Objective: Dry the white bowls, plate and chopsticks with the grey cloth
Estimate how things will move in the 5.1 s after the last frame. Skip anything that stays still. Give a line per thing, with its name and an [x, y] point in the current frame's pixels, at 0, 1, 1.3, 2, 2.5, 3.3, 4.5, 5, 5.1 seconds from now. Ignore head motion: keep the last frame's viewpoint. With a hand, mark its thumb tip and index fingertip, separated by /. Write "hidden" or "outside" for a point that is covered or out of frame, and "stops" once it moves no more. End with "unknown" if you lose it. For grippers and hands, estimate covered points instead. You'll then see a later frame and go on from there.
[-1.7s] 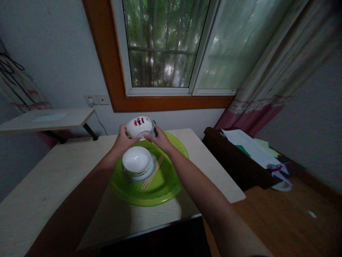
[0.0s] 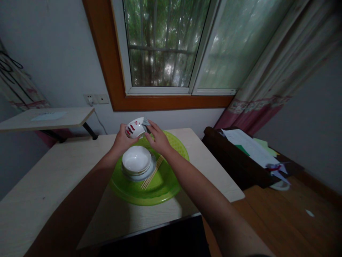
grey cloth: [146, 125] [141, 122] [142, 124] [139, 127] [149, 128] [151, 128] [147, 124] stops
left hand: [139, 137]/[130, 130] [140, 138]/[130, 130] [140, 137]/[130, 129] [141, 139]/[132, 131] [137, 133]/[127, 127] [141, 139]/[134, 124] [138, 136]/[128, 130] [133, 129]/[126, 125] [135, 130]/[127, 127]
right hand: [145, 134]/[142, 125] [140, 140]/[135, 132] [144, 135]/[139, 126] [141, 141]/[135, 134] [145, 134]/[146, 121] [144, 137]/[148, 120] [147, 132]/[144, 123] stops

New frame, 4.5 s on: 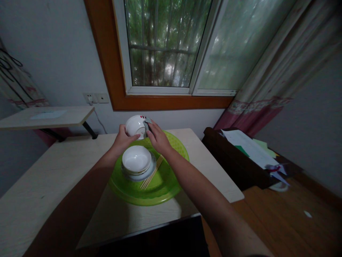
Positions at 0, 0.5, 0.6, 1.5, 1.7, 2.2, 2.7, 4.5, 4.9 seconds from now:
white bowl with red pattern: [136, 126] [133, 124] [133, 124] [139, 131] [140, 132] [134, 145] [134, 155] hidden [135, 157]
grey cloth: [148, 124] [147, 126] [146, 126] [155, 133] [154, 133] [146, 144] [144, 152] [155, 161] [153, 149]
stack of white bowls: [136, 161] [136, 161] [136, 161] [136, 161] [136, 161] [136, 161] [136, 161] hidden [137, 169]
white plate with patterned rim: [142, 173] [142, 173] [142, 173] [142, 173] [142, 173] [142, 173] [142, 173] [143, 174] [150, 159]
left hand: [139, 136]/[129, 129] [134, 129]/[127, 125] [135, 130]/[128, 126] [139, 138]/[136, 125] [133, 130]/[135, 121] [130, 126]/[133, 127] [139, 137]/[138, 132] unknown
right hand: [147, 132]/[144, 123] [148, 132]/[144, 123] [147, 133]/[143, 123] [152, 129]/[149, 128] [150, 132]/[149, 130] [145, 151]/[144, 145] [147, 160]/[143, 156] [147, 156]/[149, 153] [152, 148]/[154, 145]

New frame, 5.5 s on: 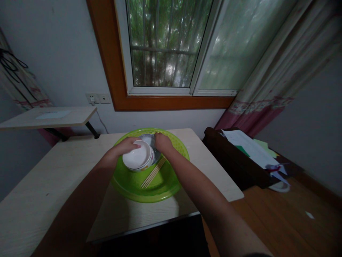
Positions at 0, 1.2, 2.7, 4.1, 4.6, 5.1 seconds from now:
white bowl with red pattern: [136, 155] [136, 157] [144, 151] stops
grey cloth: [154, 141] [169, 125] [168, 136] [162, 135] [160, 129] [140, 138]
stack of white bowls: [139, 166] [141, 168] [145, 159] stops
white plate with patterned rim: [151, 148] [159, 135] [156, 131] [147, 134] [145, 135] [144, 136]
left hand: [141, 147]/[142, 143] [142, 148]/[144, 147] [142, 139]/[141, 144] unknown
right hand: [157, 139]/[156, 138] [173, 127]/[171, 125] [170, 128]/[170, 128] [162, 129]/[163, 130] [161, 123]/[160, 121] [142, 140]/[139, 137]

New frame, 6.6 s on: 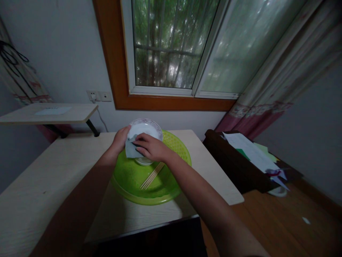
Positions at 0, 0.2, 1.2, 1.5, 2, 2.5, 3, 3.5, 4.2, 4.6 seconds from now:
grey cloth: [132, 148] [132, 146] [137, 137] [142, 133] [140, 140] [135, 138] [137, 133] [149, 125] [139, 136] [141, 137]
left hand: [133, 125]/[133, 131] [133, 126]/[133, 131] [135, 126]/[136, 131] [138, 128]/[140, 130] [126, 123]/[129, 127] [133, 125]/[135, 128] [132, 124]/[135, 128] [134, 126]/[137, 128] [130, 124]/[134, 127] [131, 124]/[134, 126]
right hand: [137, 150]/[133, 144] [136, 151]/[131, 146] [142, 145]/[135, 142] [148, 135]/[142, 129] [145, 139]/[149, 142] [141, 142]/[134, 135] [140, 147]/[135, 144] [147, 135]/[146, 127] [146, 140]/[142, 139] [143, 144]/[145, 128]

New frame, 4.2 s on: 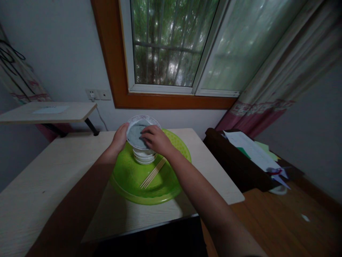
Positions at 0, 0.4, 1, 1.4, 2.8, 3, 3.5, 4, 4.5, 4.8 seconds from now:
grey cloth: [138, 135] [140, 136] [148, 138] [136, 138] [150, 130] [144, 138] [137, 136] [146, 125] [148, 136] [137, 138]
right hand: [145, 139]/[141, 138] [143, 143]/[144, 127] [150, 134]/[147, 134] [141, 146]/[133, 142] [150, 134]/[152, 135] [144, 140]/[147, 142] [139, 145]/[131, 140] [148, 131]/[150, 128] [152, 137]/[149, 135] [142, 144]/[136, 143]

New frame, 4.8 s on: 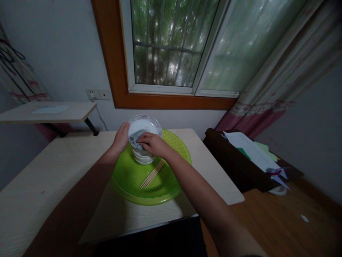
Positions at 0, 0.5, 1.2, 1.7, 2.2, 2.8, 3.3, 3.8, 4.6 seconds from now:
grey cloth: [137, 138] [141, 127] [153, 131] [145, 133] [140, 133] [152, 134] [135, 136] [135, 134] [152, 134]
white plate with patterned rim: [145, 132] [150, 138] [146, 136] [141, 131] [142, 131] [142, 132] [145, 133] [148, 133] [143, 132]
left hand: [129, 124]/[132, 126] [136, 126]/[139, 127] [132, 125]/[134, 127] [125, 123]/[127, 125] [127, 123]/[129, 125] [127, 123]/[129, 125] [129, 124]/[131, 127] [132, 125]/[134, 128] [128, 122]/[131, 126]
right hand: [142, 144]/[136, 143] [142, 139]/[139, 133] [157, 131]/[155, 132] [148, 141]/[145, 138] [142, 146]/[136, 142] [156, 135]/[154, 133] [139, 144]/[136, 143] [136, 144]/[131, 136] [156, 135]/[155, 135]

